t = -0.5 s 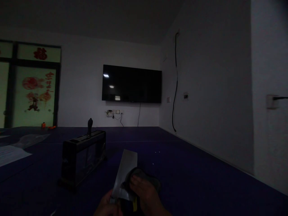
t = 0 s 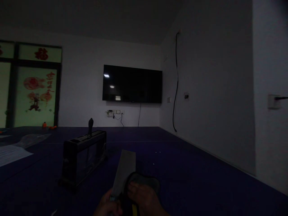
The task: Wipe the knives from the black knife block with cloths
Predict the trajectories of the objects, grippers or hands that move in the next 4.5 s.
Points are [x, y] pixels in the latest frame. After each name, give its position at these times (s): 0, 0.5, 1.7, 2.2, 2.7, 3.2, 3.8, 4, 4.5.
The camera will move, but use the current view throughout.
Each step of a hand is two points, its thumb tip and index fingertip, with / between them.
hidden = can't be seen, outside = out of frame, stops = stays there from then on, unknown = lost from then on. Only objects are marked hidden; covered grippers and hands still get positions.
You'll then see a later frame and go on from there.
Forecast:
steel cleaver: [124, 176] [126, 175] [125, 176] [126, 176] [128, 177] [129, 179] [128, 179] [128, 179] [130, 182]
dark gray and yellow cloth: [141, 185] [145, 181] [143, 184] [144, 184] [145, 179] [146, 177] stops
right hand: [132, 202]/[126, 196] [140, 190]/[129, 185] [137, 195]/[129, 192] [136, 195]/[128, 192] [141, 188]/[130, 180] [144, 186]/[133, 173] [140, 186]/[131, 179] [141, 186]/[131, 180] [145, 184]/[135, 173]

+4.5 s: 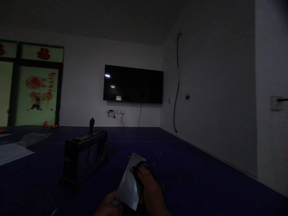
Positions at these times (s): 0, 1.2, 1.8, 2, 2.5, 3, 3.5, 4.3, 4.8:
right hand: [146, 184]/[135, 173] [146, 187]/[135, 172] [146, 185]/[136, 171] [145, 185]/[135, 174] [149, 181]/[141, 166] [146, 183]/[137, 171] [148, 180]/[140, 167] [147, 183]/[137, 172] [140, 189]/[132, 185]

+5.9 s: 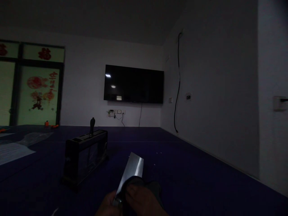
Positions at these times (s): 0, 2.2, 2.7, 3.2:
dark gray and yellow cloth: [141, 189] [142, 188] [144, 181] [143, 184]
right hand: [129, 206]/[124, 197] [132, 203]/[125, 195] [141, 191]/[131, 177] [139, 194]/[129, 184]

